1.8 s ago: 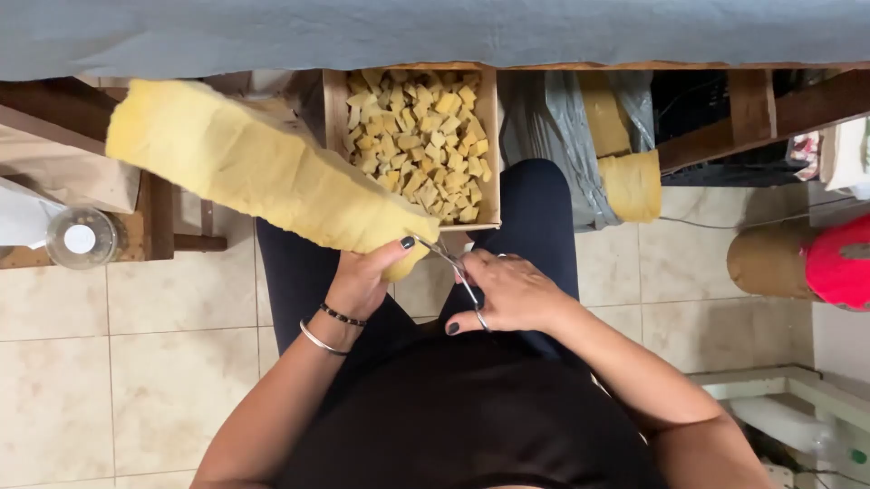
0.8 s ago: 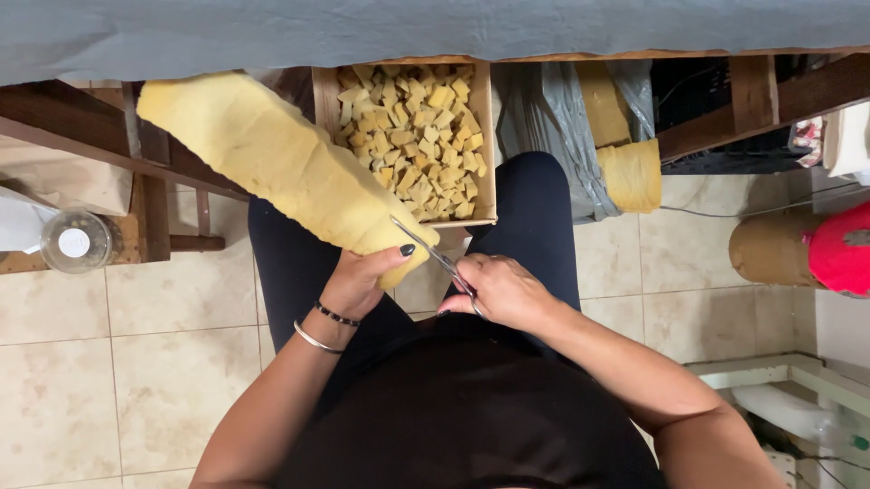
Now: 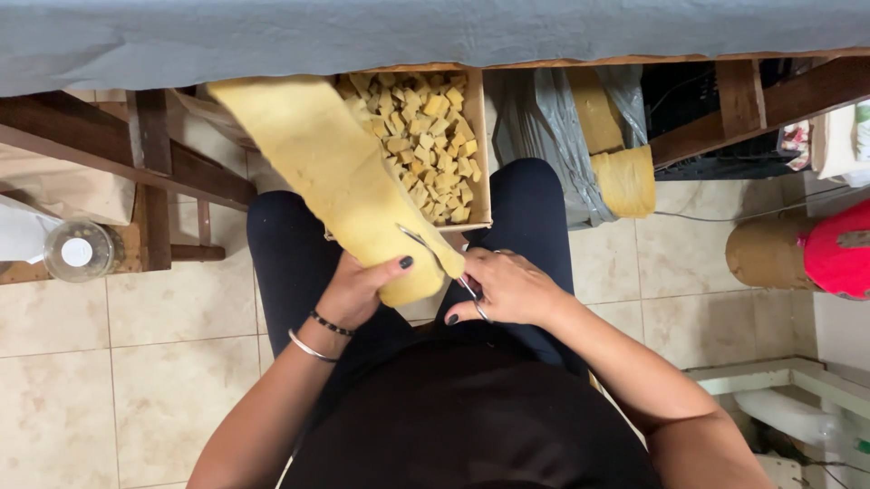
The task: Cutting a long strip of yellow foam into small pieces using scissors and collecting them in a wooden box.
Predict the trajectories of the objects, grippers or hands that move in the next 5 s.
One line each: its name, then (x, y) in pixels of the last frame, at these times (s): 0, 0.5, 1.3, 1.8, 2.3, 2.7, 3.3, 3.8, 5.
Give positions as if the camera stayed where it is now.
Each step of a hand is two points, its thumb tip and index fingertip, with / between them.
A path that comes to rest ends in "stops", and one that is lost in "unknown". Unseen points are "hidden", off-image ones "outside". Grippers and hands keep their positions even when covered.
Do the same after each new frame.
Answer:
wide yellow foam sheet: (340, 183) (344, 187) (365, 202) (360, 208) (364, 205) (382, 225) (389, 225) (391, 233) (392, 225)
metal scissors: (454, 272) (447, 258) (441, 262) (434, 252) (439, 254) (448, 252) (437, 240) (432, 229) (404, 159)
left hand: (409, 263)/(398, 223) (419, 268)/(410, 224) (405, 238)/(391, 202) (400, 228)/(387, 193) (377, 220)/(355, 175) (402, 241)/(392, 214) (407, 237)/(403, 200) (342, 194)/(322, 160) (386, 172)/(361, 145)
right hand: (443, 320)/(465, 283) (440, 300)/(462, 280) (444, 325)/(460, 281) (434, 308)/(458, 290) (447, 309)/(453, 260) (438, 303)/(451, 253) (439, 296)/(459, 264) (437, 295)/(459, 267) (401, 215)/(411, 210)

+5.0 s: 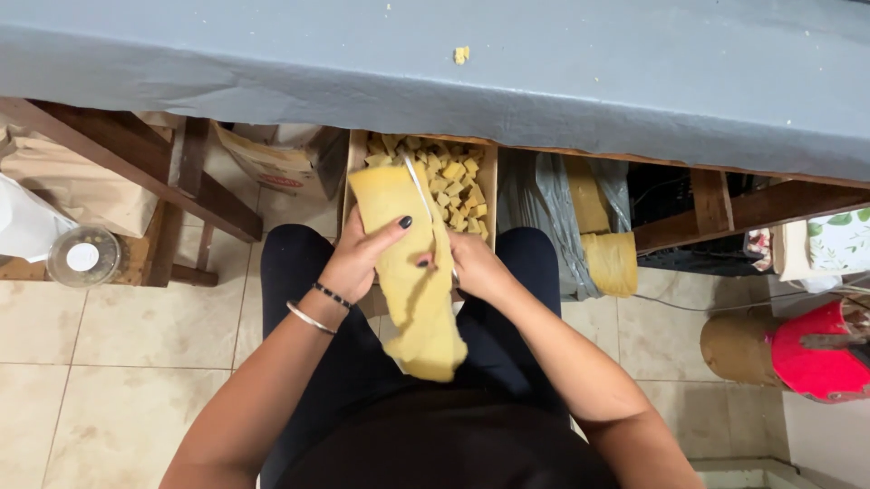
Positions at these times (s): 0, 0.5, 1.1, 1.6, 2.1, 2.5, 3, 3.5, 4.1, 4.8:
wide yellow foam sheet: (412, 266) (392, 242) (351, 228) (337, 224) (361, 212) (378, 213) (351, 194) (369, 207) (362, 206) (383, 219)
metal scissors: (428, 211) (429, 181) (508, 176) (428, 254) (469, 249) (469, 245) (465, 294) (459, 302) (453, 296) (458, 310)
left hand: (416, 218)/(394, 193) (398, 252)/(375, 218) (367, 218)/(329, 185) (342, 209)/(308, 174) (362, 208)/(349, 197) (430, 292)/(418, 239) (412, 245)/(385, 195) (430, 275)/(412, 230) (425, 268)/(407, 229) (426, 282)/(413, 240)
right hand: (419, 259)/(427, 256) (439, 214)/(439, 216) (507, 218)/(540, 197) (457, 300)/(473, 270) (455, 298)/(446, 269) (445, 289)/(446, 272) (459, 361)/(470, 320) (441, 357)/(463, 323) (444, 348)/(468, 337) (448, 368)/(470, 338)

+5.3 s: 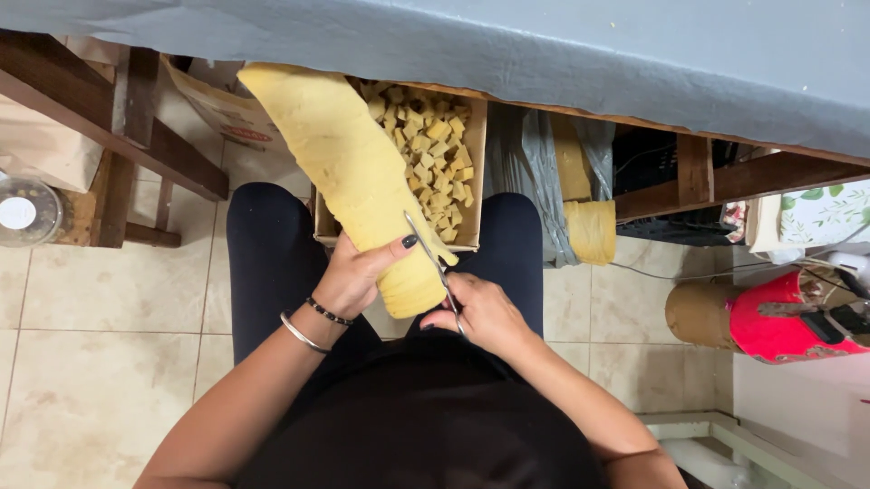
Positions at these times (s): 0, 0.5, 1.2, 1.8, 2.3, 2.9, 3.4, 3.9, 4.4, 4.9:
wide yellow foam sheet: (359, 181) (355, 187) (346, 199) (347, 192) (390, 222) (384, 217) (402, 244) (403, 237) (410, 259) (418, 237)
metal scissors: (436, 265) (437, 269) (425, 268) (429, 268) (438, 254) (430, 236) (436, 245) (436, 223) (424, 225) (423, 176)
left hand: (415, 242)/(402, 209) (367, 201)/(358, 173) (391, 223)/(382, 197) (375, 218)/(368, 181) (420, 235)/(420, 213) (381, 216)/(375, 181) (406, 202)/(396, 178) (379, 177)/(362, 142) (388, 185)/(365, 157) (390, 132)/(367, 117)
right hand: (422, 322)/(445, 303) (433, 317)/(456, 303) (418, 332)/(446, 306) (431, 341)/(450, 302) (417, 314)/(444, 271) (421, 300)/(444, 280) (416, 316)/(438, 269) (423, 288)/(444, 266) (405, 284)/(426, 252) (410, 227)/(429, 229)

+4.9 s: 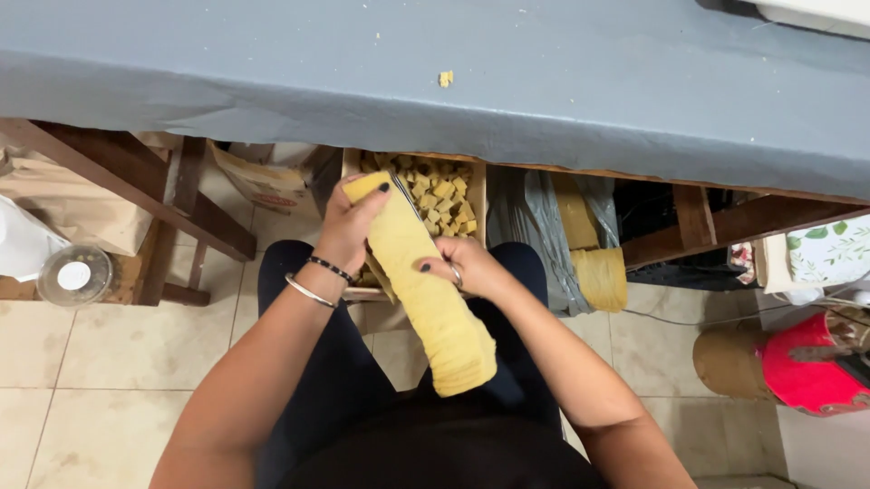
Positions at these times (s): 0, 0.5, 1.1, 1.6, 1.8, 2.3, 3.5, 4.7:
wide yellow foam sheet: (421, 278) (358, 229) (281, 214) (290, 215) (288, 210) (300, 214) (344, 227) (358, 257)
metal scissors: (423, 224) (454, 236) (456, 296) (432, 320) (431, 310) (431, 307) (441, 314) (428, 319)
left hand: (393, 188)/(375, 177) (298, 172)/(304, 162) (388, 282)/(375, 238) (400, 286)/(391, 257) (399, 280)/(391, 248) (404, 297)/(398, 263) (388, 279)/(381, 237) (388, 284)/(387, 251)
right hand: (413, 269)/(430, 271) (434, 281)/(430, 271) (440, 359)/(450, 316) (420, 379)/(438, 338) (422, 363)/(443, 338) (427, 363)/(447, 344) (436, 367)/(454, 342) (422, 383)/(438, 337)

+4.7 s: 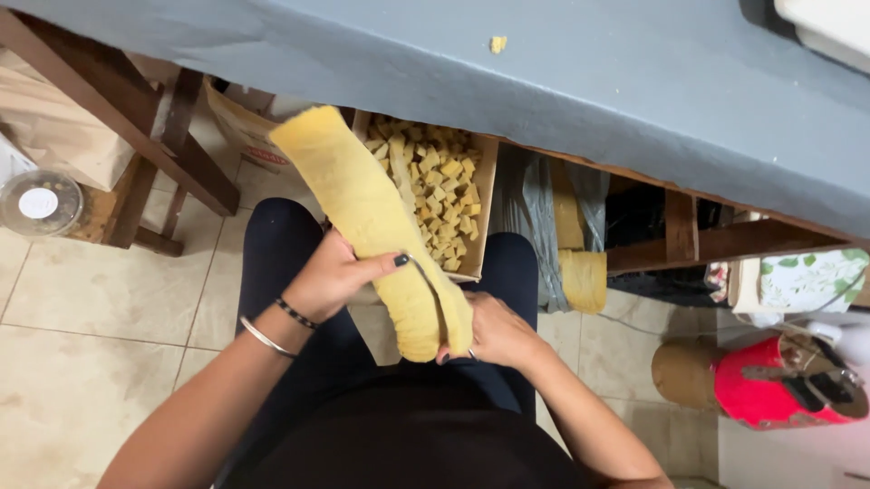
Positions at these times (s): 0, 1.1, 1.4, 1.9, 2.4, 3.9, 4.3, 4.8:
wide yellow foam sheet: (374, 228) (405, 260) (411, 252) (419, 252) (437, 263) (344, 238) (299, 260) (434, 207)
metal scissors: (438, 302) (426, 273) (424, 263) (437, 274) (433, 251) (404, 183) (381, 217) (544, 275)
left hand: (403, 261)/(403, 226) (403, 254)/(396, 220) (414, 243)/(406, 205) (405, 225)/(398, 198) (428, 236)/(419, 213) (327, 172)/(322, 170) (282, 189)/(289, 194) (433, 173)/(455, 171)
right hand: (428, 366)/(444, 321) (432, 346)/(445, 310) (433, 336)/(452, 308) (436, 338)/(454, 307) (431, 314)/(454, 291) (403, 189)/(398, 234) (397, 217)/(376, 266) (513, 284)/(534, 263)

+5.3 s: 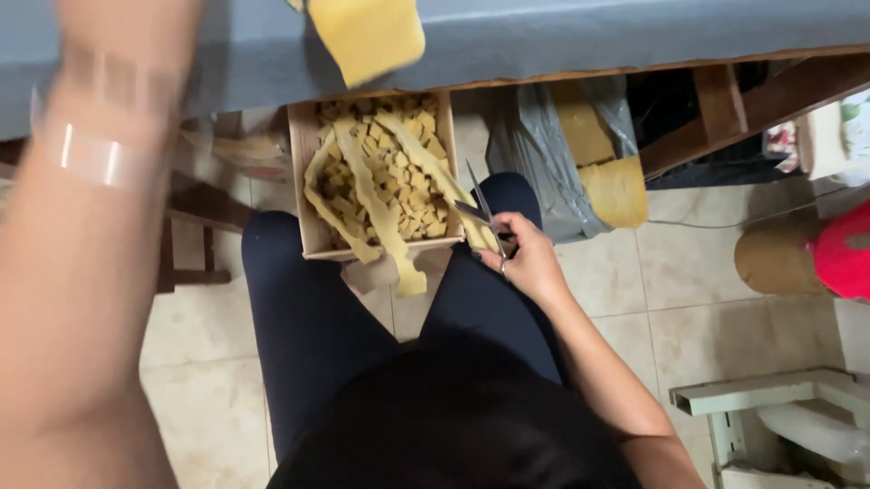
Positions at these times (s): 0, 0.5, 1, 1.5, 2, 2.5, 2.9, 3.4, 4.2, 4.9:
metal scissors: (489, 220) (465, 178) (411, 148) (469, 142) (419, 166) (463, 197) (472, 179) (475, 181) (464, 185) (464, 171)
bunch of thin yellow foam strips: (364, 201) (366, 199) (343, 218) (353, 207) (380, 227) (231, 245) (313, 235) (316, 244) (309, 235) (316, 231)
thin yellow foam strip: (438, 177) (419, 199) (425, 198) (433, 190) (386, 226) hidden hidden hidden hidden hidden
left hand: (339, 182)/(337, 170) (330, 191)/(329, 185) (346, 158)/(333, 154) (353, 148)/(344, 147) (390, 170)/(388, 170) (325, 228)/(334, 221) (378, 233)/(387, 204) (386, 217)/(407, 200) (372, 222)/(391, 195) (399, 238)/(398, 207)
right hand: (478, 256)/(494, 221) (442, 217)/(453, 198) (416, 188)/(424, 168) (437, 169)/(450, 157) (389, 218)/(394, 190) (443, 247)/(431, 218) (436, 220)/(435, 208) (436, 222)/(436, 204) (414, 237)/(425, 196) (413, 220)/(425, 194)

